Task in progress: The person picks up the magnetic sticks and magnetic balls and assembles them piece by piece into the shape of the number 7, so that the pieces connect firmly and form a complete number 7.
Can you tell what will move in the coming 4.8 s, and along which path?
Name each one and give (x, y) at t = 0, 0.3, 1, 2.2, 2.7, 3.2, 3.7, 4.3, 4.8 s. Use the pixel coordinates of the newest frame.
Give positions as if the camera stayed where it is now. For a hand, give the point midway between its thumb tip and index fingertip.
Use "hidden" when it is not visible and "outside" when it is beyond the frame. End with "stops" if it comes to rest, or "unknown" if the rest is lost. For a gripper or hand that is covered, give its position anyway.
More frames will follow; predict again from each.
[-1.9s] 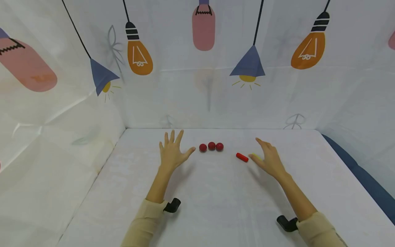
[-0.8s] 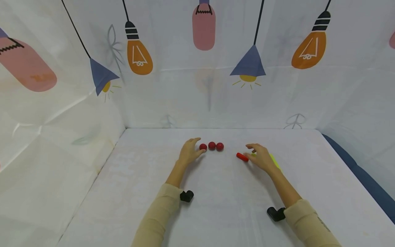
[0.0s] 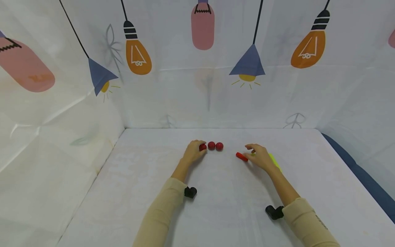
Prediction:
red magnetic ball: (202, 148) (203, 148) (206, 156) (209, 161) stops
red magnetic stick: (242, 156) (242, 156) (242, 156) (242, 156) (241, 156) (241, 156) (240, 156) (237, 157) (233, 159)
left hand: (207, 148) (206, 149) (209, 157) (211, 162) stops
right hand: (247, 151) (247, 152) (245, 153) (243, 157) (244, 158) (243, 158) (242, 158) (239, 160) (235, 162)

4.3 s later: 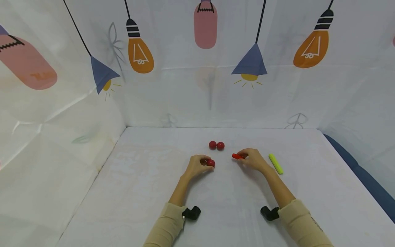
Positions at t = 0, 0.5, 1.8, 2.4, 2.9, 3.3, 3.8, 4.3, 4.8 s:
red magnetic stick: (238, 156) (234, 159) (227, 162) (225, 162) (224, 163) (222, 163) (221, 164) stops
right hand: (240, 159) (236, 161) (228, 164) (227, 164) (225, 166) stops

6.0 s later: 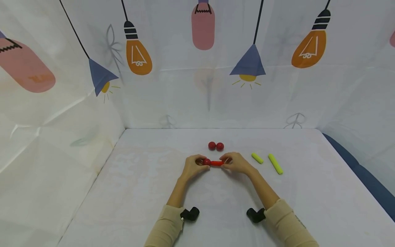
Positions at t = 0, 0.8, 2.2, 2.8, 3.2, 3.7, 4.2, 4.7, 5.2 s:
red magnetic ball: (220, 147) (220, 147) (220, 147) (220, 146) (220, 146) (223, 147) (229, 150) (231, 154) (231, 157)
right hand: (222, 165) (228, 149) (222, 145) (220, 147) (221, 147) (224, 149) (230, 152) (232, 155) (232, 159)

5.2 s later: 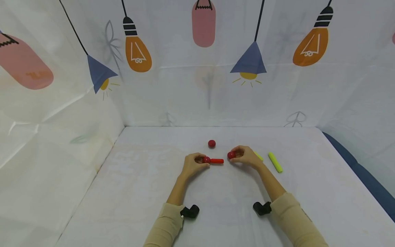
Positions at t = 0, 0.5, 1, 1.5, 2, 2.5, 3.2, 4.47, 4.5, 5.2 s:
right hand: (232, 157) (233, 159) (231, 162) (231, 163) (229, 163) (229, 163) (238, 160) (274, 154) (275, 154) (279, 162)

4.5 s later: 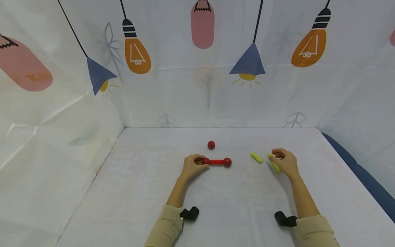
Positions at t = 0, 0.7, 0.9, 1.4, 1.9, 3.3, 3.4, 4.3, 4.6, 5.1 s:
long yellow-green magnetic stick: (275, 163) (275, 163) (275, 163) (275, 162) (272, 162) (250, 168) (250, 169) (241, 174) (238, 175) (233, 177)
right hand: (274, 155) (278, 163) (278, 164) (278, 162) (275, 162) (254, 168) (253, 168) (243, 173) (240, 174) (235, 176)

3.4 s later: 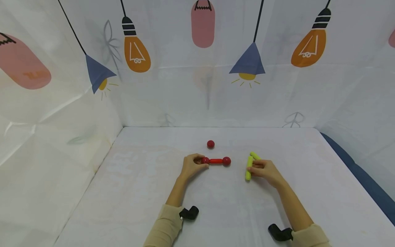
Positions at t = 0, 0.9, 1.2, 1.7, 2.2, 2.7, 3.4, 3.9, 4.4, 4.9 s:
long yellow-green magnetic stick: (249, 168) (240, 173) (238, 174) (233, 176) (229, 176) stops
right hand: (252, 168) (242, 172) (240, 173) (234, 175) (230, 176) stops

